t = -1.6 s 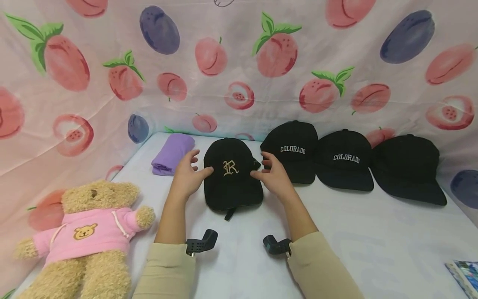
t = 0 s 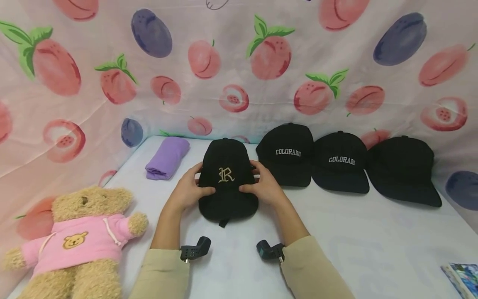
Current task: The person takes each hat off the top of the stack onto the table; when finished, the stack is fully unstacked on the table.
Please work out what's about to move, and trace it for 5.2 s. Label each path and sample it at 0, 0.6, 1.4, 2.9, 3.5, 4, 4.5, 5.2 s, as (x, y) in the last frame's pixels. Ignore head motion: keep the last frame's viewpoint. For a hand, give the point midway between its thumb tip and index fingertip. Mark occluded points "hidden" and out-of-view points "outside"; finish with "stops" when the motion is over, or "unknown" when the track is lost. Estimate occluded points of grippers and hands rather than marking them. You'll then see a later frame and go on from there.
black cap with gold R logo: (227, 179) (226, 178) (225, 177) (224, 160) (225, 156) (224, 153) (226, 150) (230, 149)
left hand: (212, 175) (211, 174) (209, 172) (210, 154) (211, 150) (211, 148) (213, 145) (217, 145)
right hand: (246, 173) (245, 172) (244, 172) (243, 156) (243, 152) (243, 151) (244, 149) (249, 148)

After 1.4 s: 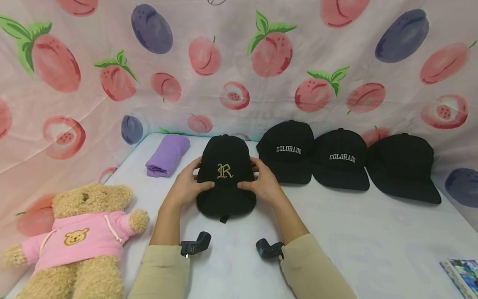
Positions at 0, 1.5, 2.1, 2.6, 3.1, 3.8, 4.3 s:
black cap with gold R logo: (226, 174) (225, 158) (225, 154) (225, 151) (227, 148) (230, 147) hidden
left hand: (210, 169) (210, 151) (211, 148) (211, 146) (213, 143) (217, 142) unknown
right hand: (245, 170) (244, 154) (244, 149) (243, 149) (245, 147) (249, 146) unknown

